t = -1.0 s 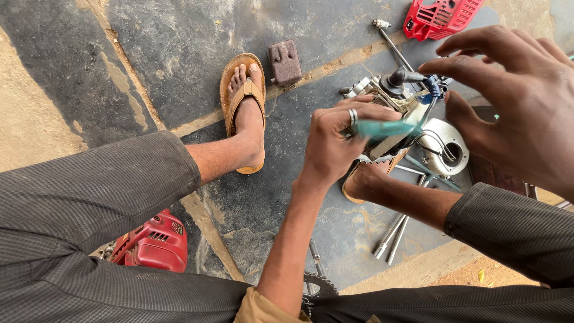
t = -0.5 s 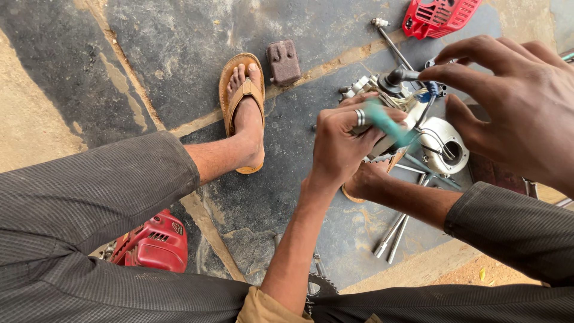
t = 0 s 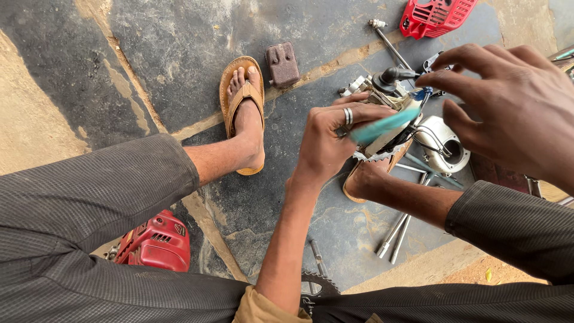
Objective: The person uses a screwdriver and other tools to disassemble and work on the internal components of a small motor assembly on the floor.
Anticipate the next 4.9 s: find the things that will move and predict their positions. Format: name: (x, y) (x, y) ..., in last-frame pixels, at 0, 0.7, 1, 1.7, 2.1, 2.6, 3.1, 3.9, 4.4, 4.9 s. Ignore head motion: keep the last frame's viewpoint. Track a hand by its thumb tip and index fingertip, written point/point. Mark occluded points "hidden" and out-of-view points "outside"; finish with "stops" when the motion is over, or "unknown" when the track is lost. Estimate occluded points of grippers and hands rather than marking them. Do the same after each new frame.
teal T-handle screwdriver: (384, 127) (354, 129) (352, 127) (341, 115) (360, 130) (367, 120) (384, 125) (379, 145) (365, 138) (367, 140)
left hand: (382, 124)/(393, 114) (394, 124)/(369, 110) (370, 124)/(376, 116) (364, 118)/(365, 107) (381, 127)/(383, 109) (390, 120)/(381, 112) (384, 128)/(379, 123) (379, 132)/(377, 114) (380, 134)/(377, 123) (384, 136)/(388, 116)
right hand: (448, 105)/(428, 76) (430, 115)/(407, 81) (431, 111)/(411, 77) (430, 109)/(407, 82) (443, 122)/(422, 89) (444, 124)/(423, 92) (439, 125)/(425, 100) (445, 123)/(428, 104) (449, 124)/(430, 102) (448, 128)/(432, 102)

